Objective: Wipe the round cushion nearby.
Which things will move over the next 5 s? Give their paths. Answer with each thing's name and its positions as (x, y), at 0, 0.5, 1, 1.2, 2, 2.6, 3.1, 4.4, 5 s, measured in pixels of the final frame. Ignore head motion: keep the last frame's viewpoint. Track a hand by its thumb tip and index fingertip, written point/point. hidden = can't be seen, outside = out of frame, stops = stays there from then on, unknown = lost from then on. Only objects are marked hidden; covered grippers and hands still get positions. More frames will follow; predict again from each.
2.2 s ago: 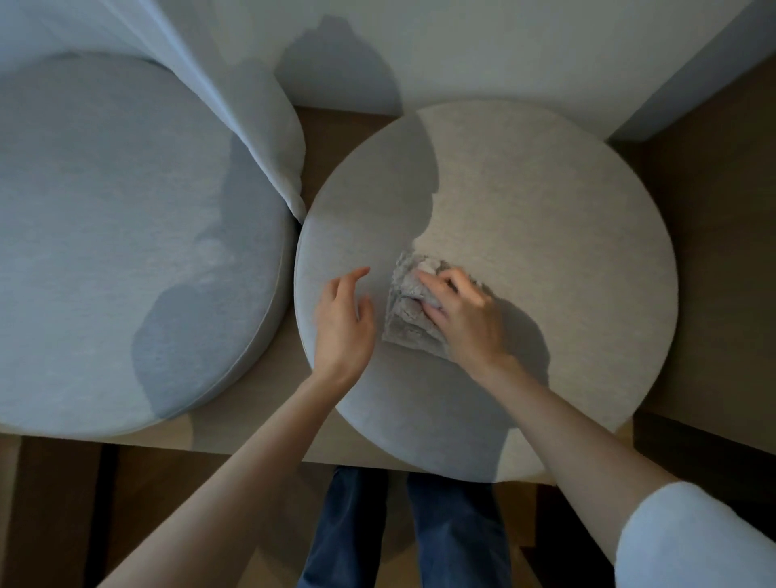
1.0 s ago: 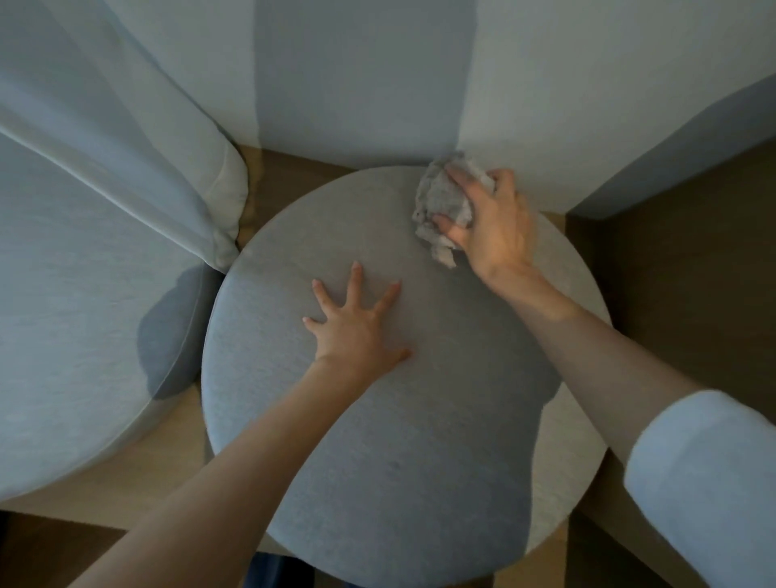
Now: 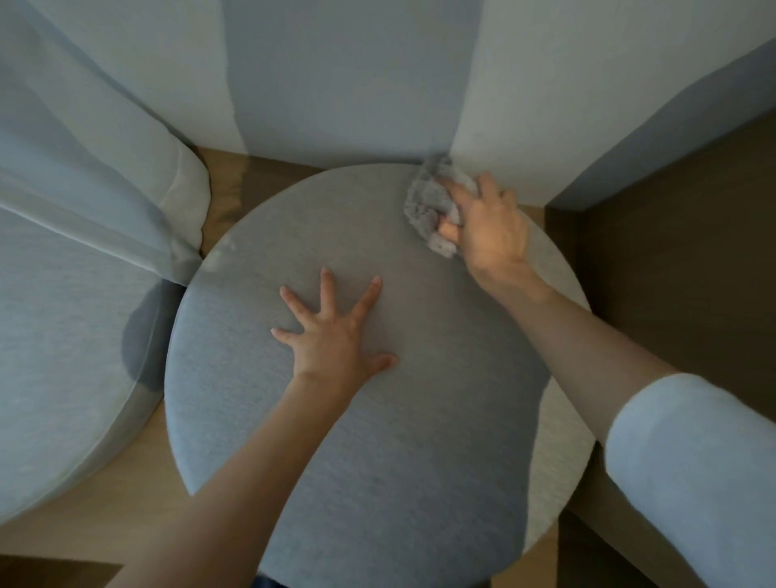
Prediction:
gray cleaning cloth: (440, 202) (530, 262) (454, 215) (558, 300) (569, 400) (575, 332) (571, 470) (522, 327) (524, 425)
left hand: (396, 357)/(374, 275) (396, 358)/(374, 276) (395, 359)/(373, 276) (397, 357)/(375, 276) (398, 358)/(377, 277) (395, 359)/(384, 306) (395, 367)/(391, 312) (400, 439)/(403, 346) (400, 441)/(402, 347)
right hand: (443, 216)/(454, 180) (523, 268)/(550, 237) (450, 233)/(462, 189) (541, 324)/(565, 285) (553, 414)/(582, 379) (574, 365)/(585, 321) (565, 491)/(583, 455) (519, 354)/(528, 307) (517, 464)/(527, 417)

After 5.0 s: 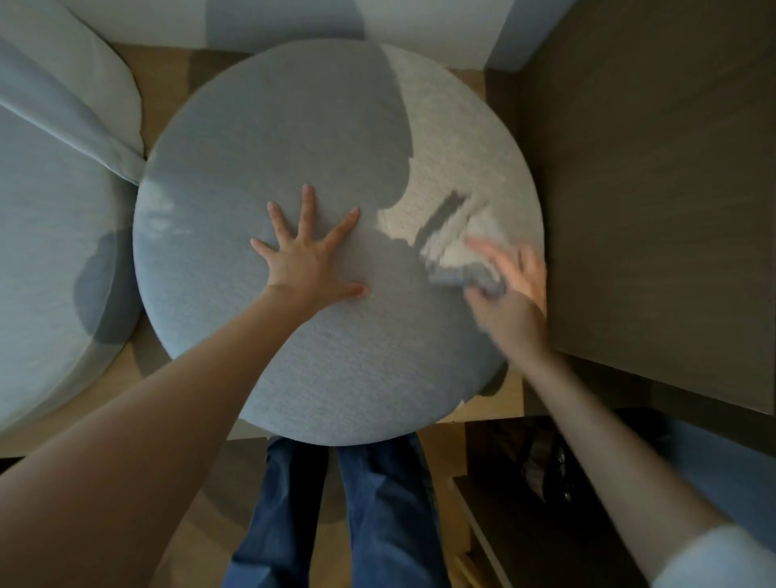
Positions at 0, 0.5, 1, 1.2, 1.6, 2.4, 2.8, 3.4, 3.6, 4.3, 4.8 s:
gray cleaning cloth: (468, 246) (419, 320) (401, 106) (387, 143) (354, 348) (368, 208) (320, 253) (285, 50) (192, 89) (137, 182) (152, 210)
left hand: (367, 290)/(355, 206) (364, 286)/(348, 204) (293, 259)/(273, 201) (293, 260)/(271, 200) (293, 261)/(269, 202) (268, 270)/(262, 209) (269, 269)/(260, 206) (216, 287)/(145, 237) (212, 291)/(121, 254) (179, 312)/(125, 264) (160, 336)/(140, 301)
right hand: (467, 283)/(469, 237) (426, 353)/(416, 320) (410, 134)/(409, 86) (391, 170)/(386, 136) (365, 369)/(348, 337) (375, 241)/(366, 193) (338, 289)/(317, 253) (283, 54)/(296, 12) (199, 108)/(192, 72) (154, 203)/(134, 168) (170, 232)/(144, 203)

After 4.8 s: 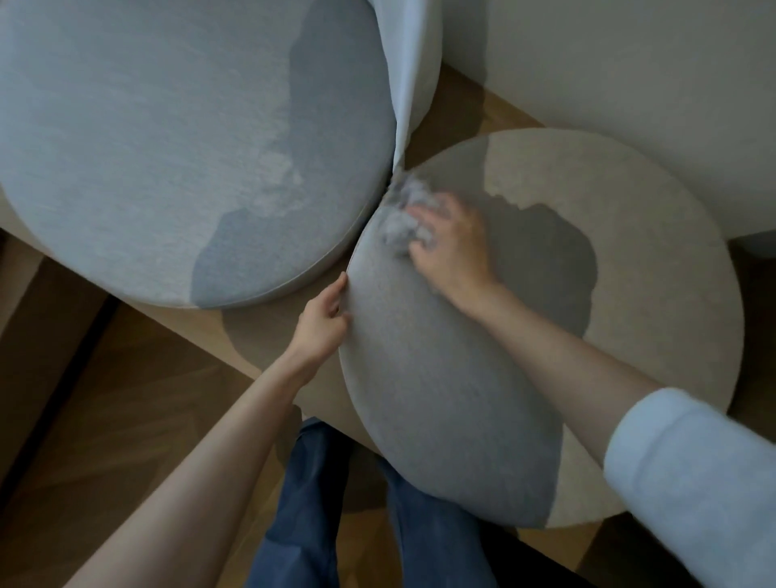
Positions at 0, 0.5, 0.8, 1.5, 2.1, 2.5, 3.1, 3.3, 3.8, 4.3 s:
gray cleaning cloth: (411, 216) (411, 225) (365, 380) (390, 344) (556, 166) (594, 185) (516, 261) (613, 216) (464, 303) (367, 412)
left hand: (347, 314)/(345, 274) (330, 291)/(343, 280) (305, 290)/(341, 295) (349, 270)/(361, 268) (419, 256)/(406, 221) (420, 272)/(408, 224) (389, 298)/(387, 244) (386, 330)/(375, 272) (347, 370)/(357, 302) (334, 409)/(343, 337)
right hand: (414, 240)/(407, 206) (419, 241)/(411, 206) (380, 401)/(356, 381) (403, 378)/(384, 349) (556, 180)/(573, 153) (593, 212)/(599, 179) (520, 290)/(528, 250) (611, 237)/(637, 205) (469, 336)/(473, 298) (369, 452)/(360, 419)

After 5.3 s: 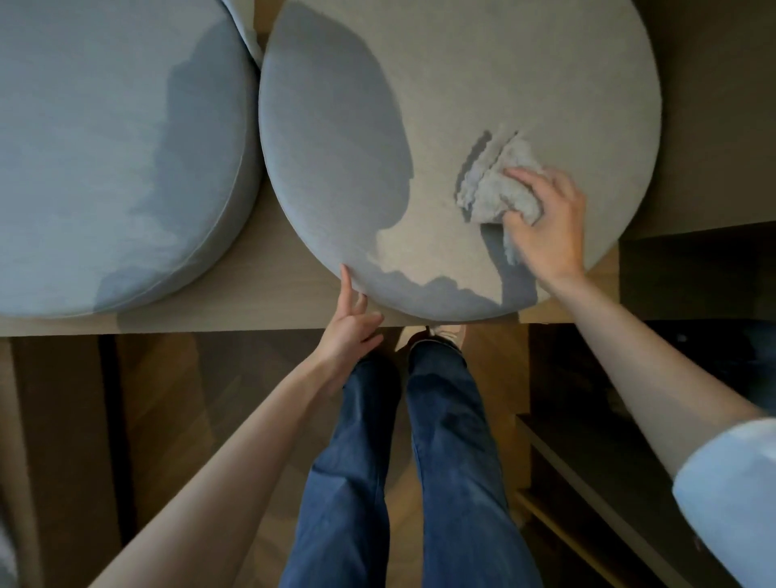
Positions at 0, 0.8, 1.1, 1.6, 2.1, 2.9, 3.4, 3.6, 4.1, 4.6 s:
gray cleaning cloth: (501, 182) (538, 206) (459, 304) (559, 247) (543, 239) outside outside outside (598, 121) (618, 189)
left hand: (380, 319)/(345, 264) (421, 310)/(367, 276) (424, 306)/(365, 278) (404, 291)/(385, 292) (405, 299)/(365, 270) (387, 146)/(373, 100) (431, 131)/(408, 39) (433, 131)/(407, 38) (435, 133)/(411, 49) (490, 269)/(507, 194)
right hand: (507, 213)/(507, 172) (544, 235)/(544, 192) (472, 344)/(456, 306) (547, 284)/(564, 243) (533, 277)/(555, 231) (406, 8)/outside outside outside (591, 159)/(614, 111) (613, 215)/(637, 182)

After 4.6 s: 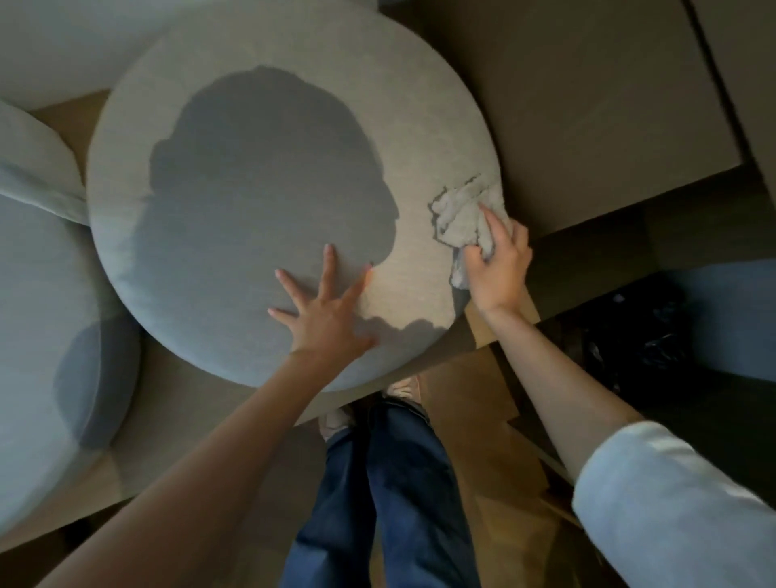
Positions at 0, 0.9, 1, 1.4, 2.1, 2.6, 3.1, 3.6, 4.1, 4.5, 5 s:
gray cleaning cloth: (468, 218) (482, 304) (483, 316) (479, 317) (275, 419) (161, 376) (166, 407) (151, 448) (137, 470) (43, 553) outside
left hand: (382, 335)/(369, 260) (372, 337)/(363, 272) (373, 337)/(364, 272) (372, 335)/(361, 286) (80, 478)/(66, 429) (29, 469)/(8, 423) outside outside outside outside outside
right hand: (473, 244)/(482, 207) (470, 333)/(477, 296) (489, 344)/(484, 306) (477, 343)/(480, 303) (272, 440)/(287, 401) (182, 398)/(164, 358) (179, 427)/(168, 388) (171, 469)/(144, 433) (157, 488)/(130, 457) (62, 559)/(31, 535) outside

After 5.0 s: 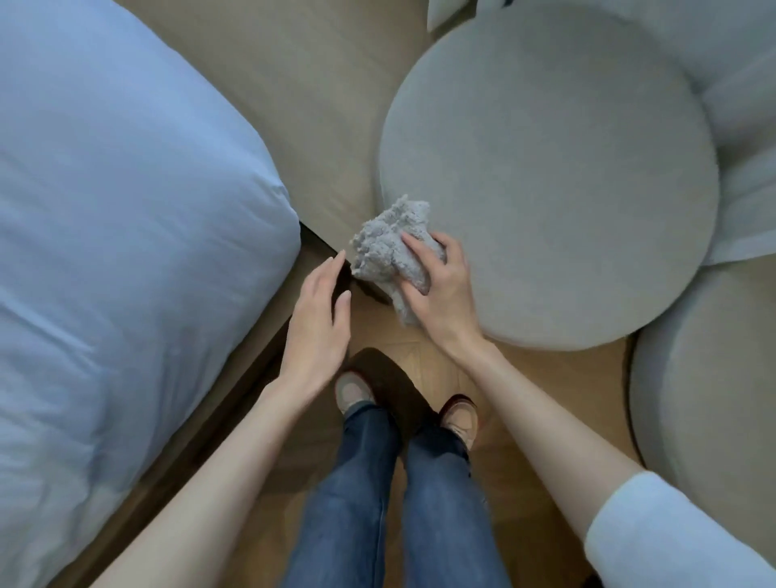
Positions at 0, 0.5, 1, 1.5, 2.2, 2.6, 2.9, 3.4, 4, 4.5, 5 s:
gray cleaning cloth: (394, 249) (448, 50) (505, 16) (458, 67) (463, 129) (571, 37) (505, 157) (610, 64) (644, 43) (664, 64) (653, 68)
left hand: (345, 289)/(342, 248) (365, 167)/(356, 129) (388, 131)/(390, 106) (392, 139)/(392, 117) (401, 134)/(400, 108) (441, 134)/(440, 102) (443, 131)/(446, 97) (504, 122)/(515, 90) stops
right hand: (398, 277)/(405, 234) (461, 81)/(462, 33) (507, 19)/outside (464, 89)/(454, 65) (478, 145)/(464, 127) (570, 58)/(577, 25) (521, 180)/(504, 147) (609, 88)/(612, 60) (657, 40)/(661, 19) (670, 83)/(671, 51) (623, 77)/(639, 60)

